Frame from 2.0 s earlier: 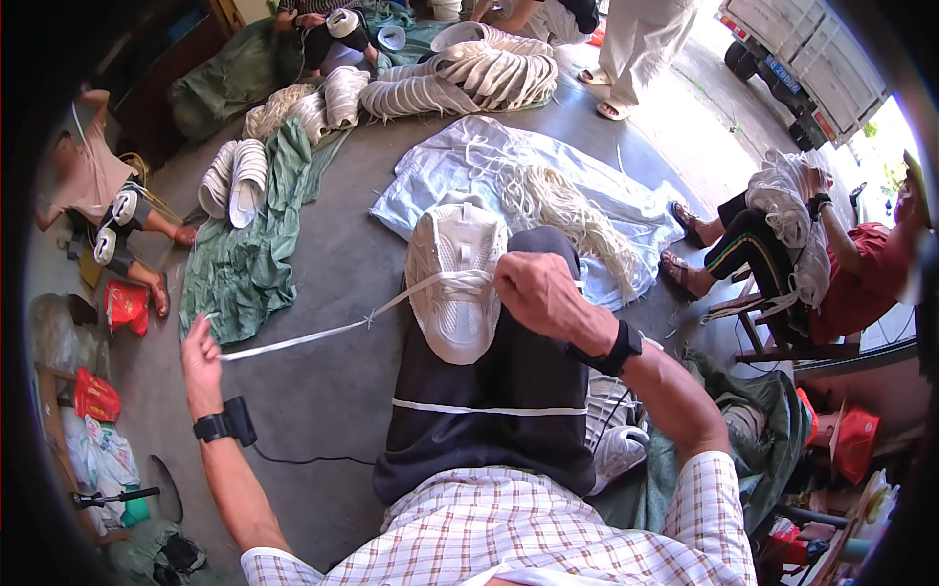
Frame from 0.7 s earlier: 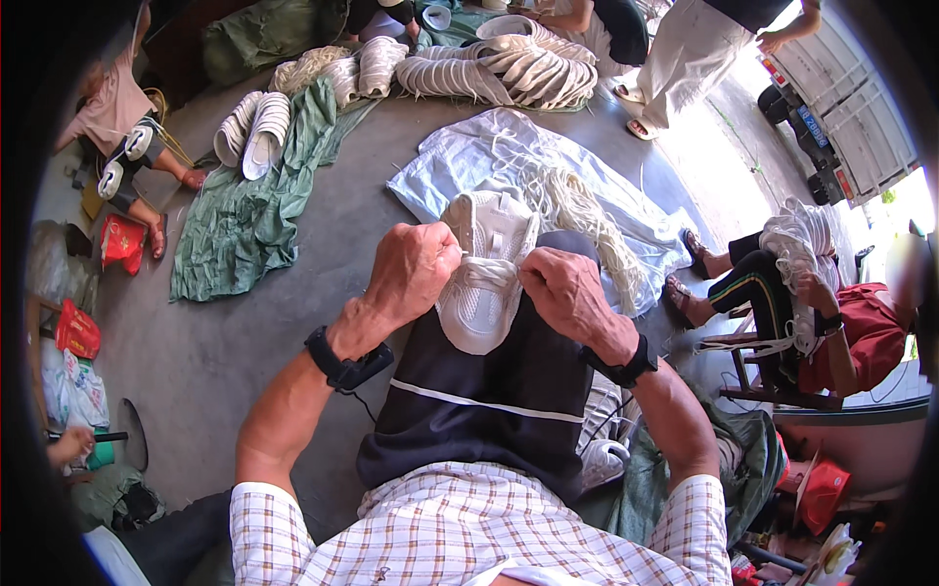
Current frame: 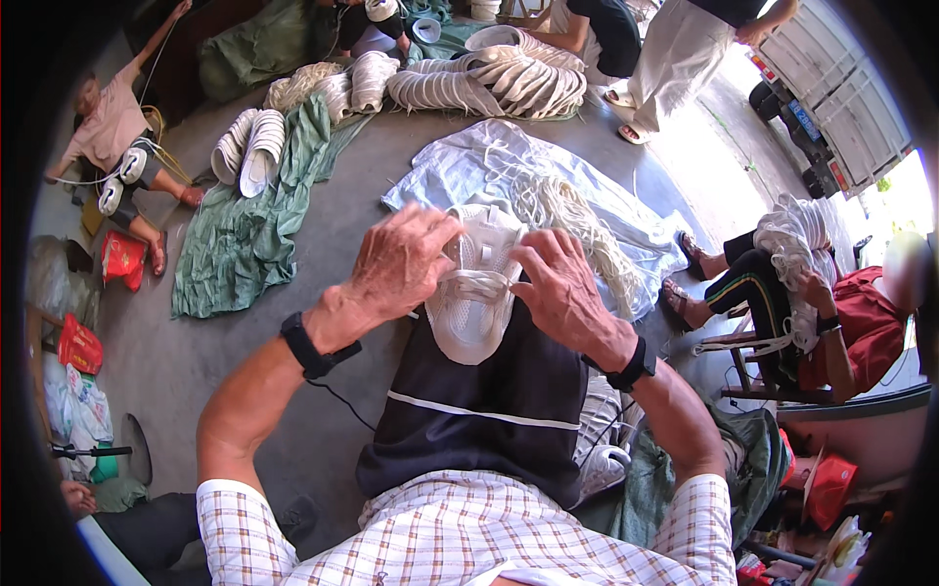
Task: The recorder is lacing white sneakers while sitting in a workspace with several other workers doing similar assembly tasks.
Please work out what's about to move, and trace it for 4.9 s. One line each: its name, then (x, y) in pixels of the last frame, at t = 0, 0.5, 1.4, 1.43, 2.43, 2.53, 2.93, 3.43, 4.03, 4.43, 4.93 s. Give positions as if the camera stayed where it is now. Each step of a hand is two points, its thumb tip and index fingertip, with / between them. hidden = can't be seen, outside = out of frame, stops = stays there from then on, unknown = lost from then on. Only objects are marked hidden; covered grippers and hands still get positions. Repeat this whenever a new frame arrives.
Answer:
white flat shoelace: (472, 281) (477, 286) (472, 280) (473, 281) (488, 273) (490, 272) (505, 274) (497, 278) (491, 275) (484, 271) (464, 271)
left hand: (444, 259)/(446, 243) (461, 269)/(441, 264) (458, 230)/(458, 238) (450, 224)/(451, 235) (458, 231)/(455, 245) (454, 229)/(452, 243) (461, 230)/(460, 242) (458, 227)/(461, 238) (450, 219)/(459, 225) (201, 181)/(200, 180) (139, 184)/(144, 186)
right hand: (517, 283)/(517, 267) (509, 280)/(517, 277) (504, 254)/(497, 247) (502, 258)/(495, 253) (608, 227)/(611, 221) (679, 223)/(676, 225) (759, 270)/(754, 274) (676, 282)/(677, 273) (543, 288)/(549, 286) (548, 301)/(547, 294) (559, 290)/(564, 293)

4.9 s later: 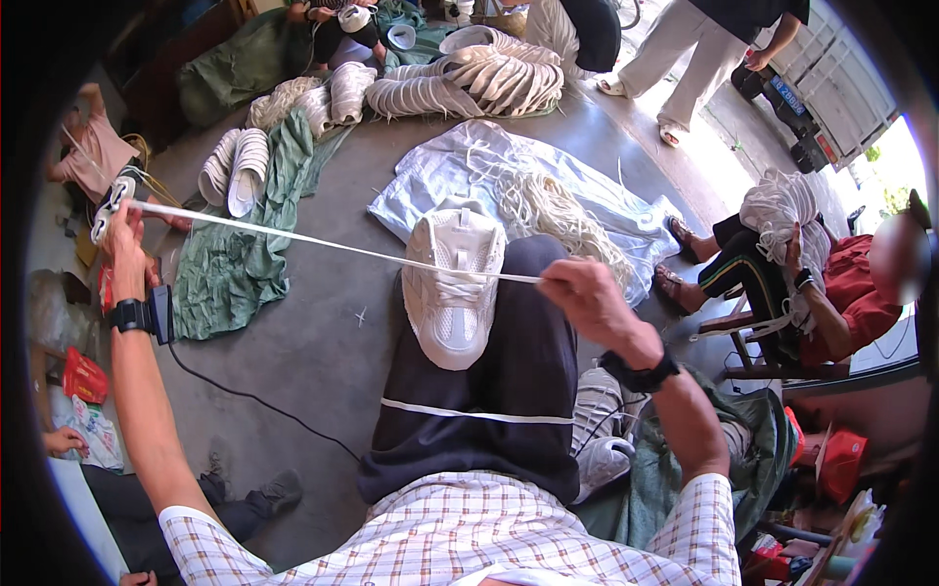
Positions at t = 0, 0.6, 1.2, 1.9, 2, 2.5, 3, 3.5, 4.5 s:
left hand: (127, 207)/(132, 208) (132, 232)/(137, 230) (132, 262)/(139, 253) (389, 263)/(395, 262) (393, 264)/(399, 264) (413, 268)/(416, 274) (426, 260)/(421, 267) (427, 267)/(443, 248) (456, 237)/(448, 236)
right hand: (546, 285)/(552, 288) (757, 308)/(757, 324) (738, 268)/(734, 268) (512, 274)/(513, 274) (513, 273)/(513, 272) (497, 270)/(507, 270) (502, 273)/(506, 269) (506, 276)/(497, 256) (476, 249)/(480, 243)

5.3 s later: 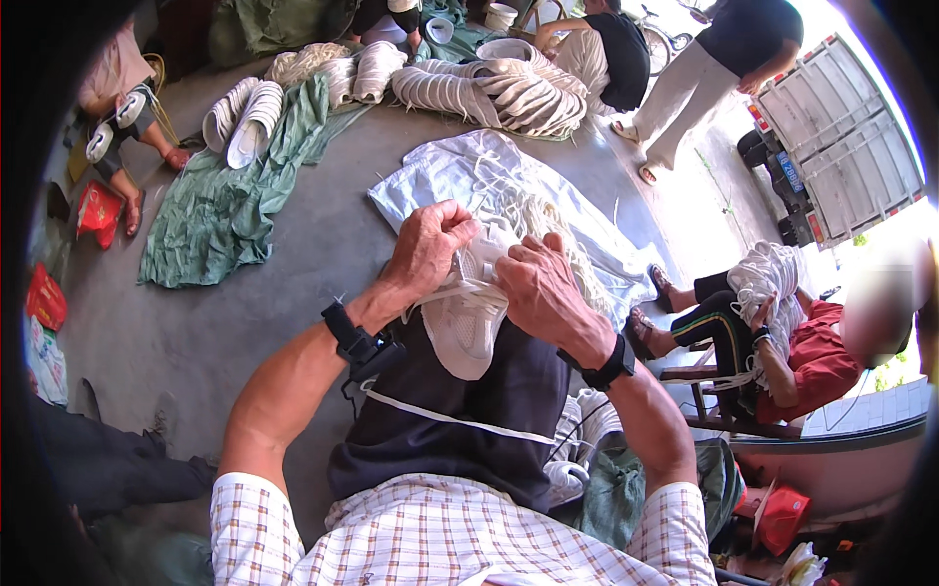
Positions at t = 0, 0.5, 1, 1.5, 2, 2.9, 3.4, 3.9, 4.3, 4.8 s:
white flat shoelace: (469, 289) (466, 289) (447, 296) (514, 298) (461, 294) (473, 288) (477, 289) (489, 281) (481, 281) (480, 276)
left hand: (476, 223)/(471, 232) (475, 217)/(478, 226) (474, 213)/(479, 222) (467, 243)/(460, 240) (463, 259)/(461, 251) (463, 263)/(460, 256) (466, 259)/(465, 248) (457, 257)/(453, 235) (453, 277)/(441, 271) (353, 192)/(362, 194)
right hand: (508, 284)/(513, 285) (495, 278)/(501, 267) (470, 282)/(463, 268) (445, 330)/(457, 323) (482, 242)/(489, 238) (490, 289)/(496, 279) (503, 269)/(512, 264) (665, 292)/(670, 296) (504, 305)/(514, 296) (560, 286)/(556, 278)

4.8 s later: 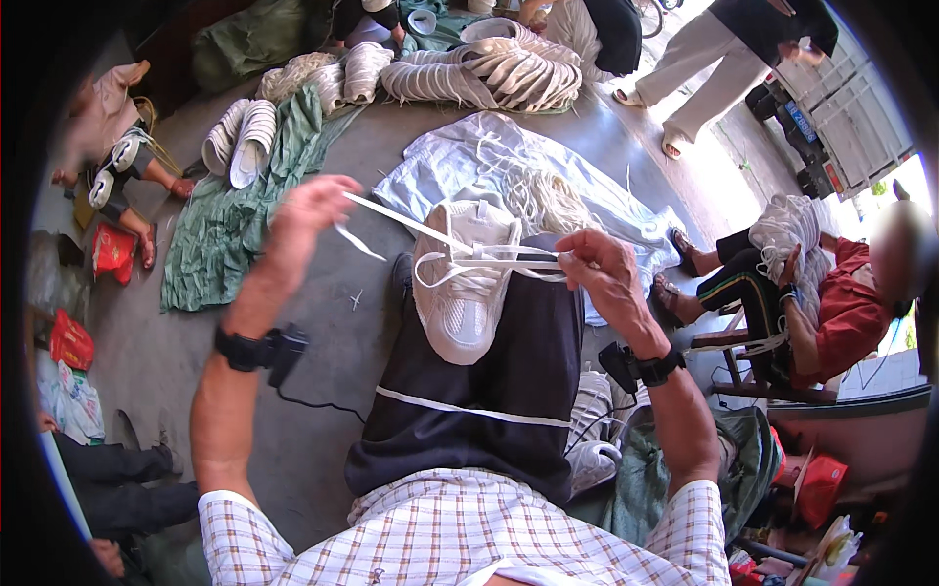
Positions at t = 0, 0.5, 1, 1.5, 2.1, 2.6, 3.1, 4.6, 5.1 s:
left hand: (329, 196)/(341, 196) (199, 190)/(208, 190) (449, 249)/(447, 239) (449, 251)/(449, 242) (414, 249)/(407, 243) (385, 224)/(393, 231) (217, 252)/(224, 249) (383, 243)/(392, 249) (430, 258)/(428, 273)
right hand: (558, 259)/(554, 251) (509, 257)/(510, 232) (543, 239)/(549, 234) (587, 264)/(594, 260) (683, 300)/(687, 305) (752, 311)/(746, 313) (729, 265)/(725, 260) (511, 260)/(518, 258) (511, 259)/(519, 255)

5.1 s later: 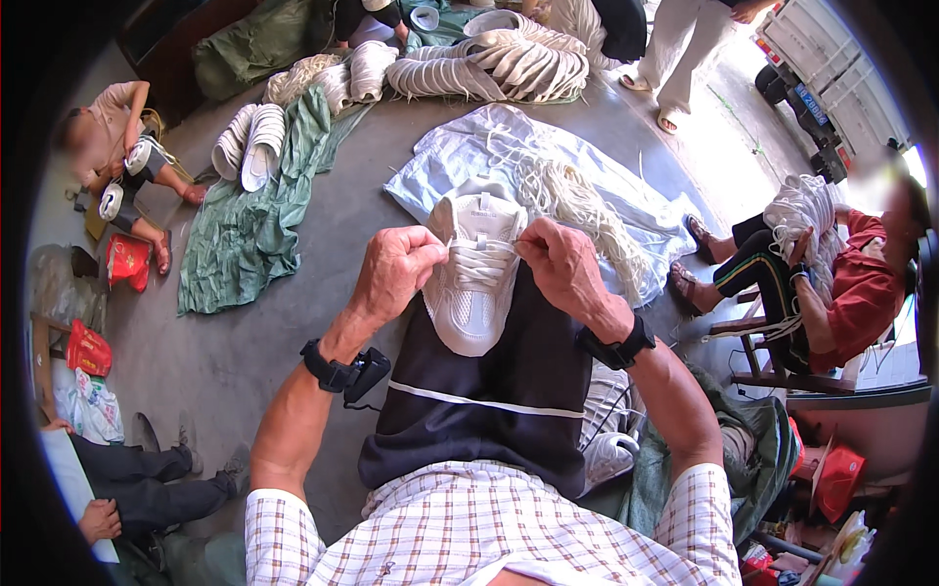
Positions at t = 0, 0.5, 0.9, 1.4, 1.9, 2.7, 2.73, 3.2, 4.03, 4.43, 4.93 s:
left hand: (440, 248)/(438, 263) (444, 215)/(444, 201) (459, 236)/(443, 233) (480, 224)/(479, 216) (465, 217)/(469, 206) (453, 210)/(462, 213) (453, 211)/(462, 213) (306, 209)/(315, 199) (262, 207)/(271, 200) (261, 204)/(269, 199) (426, 244)/(413, 255)
right hand: (522, 247)/(530, 243) (524, 241)/(518, 225) (508, 244)/(517, 242) (457, 179)/(463, 178) (480, 224)/(471, 216) (694, 210)/(689, 210) (694, 211)/(690, 210) (685, 193)/(664, 181) (635, 195)/(619, 193) (715, 235)/(714, 239) (650, 215)/(645, 222)

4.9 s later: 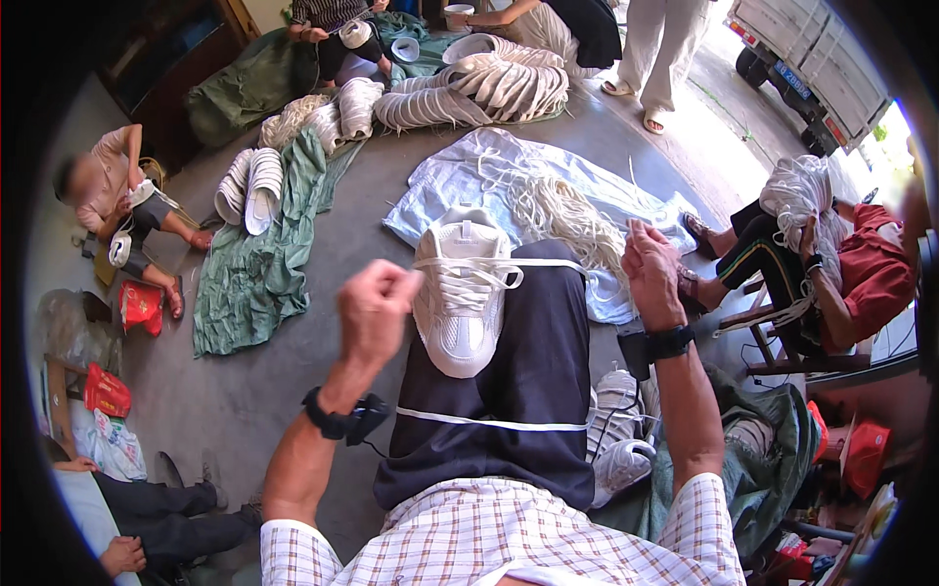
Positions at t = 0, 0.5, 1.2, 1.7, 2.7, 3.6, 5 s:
left hand: (417, 276)/(407, 288) (441, 260)/(429, 275) (445, 268)/(437, 279) (447, 270)/(442, 279) (446, 266)/(441, 251) (396, 243)/(389, 240) (394, 253)/(378, 258)
right hand: (635, 221)/(632, 229) (625, 229)/(620, 235) (627, 233)/(624, 240) (626, 237)/(625, 247) (607, 245)/(608, 243) (509, 279)/(502, 253) (655, 271)/(656, 270)

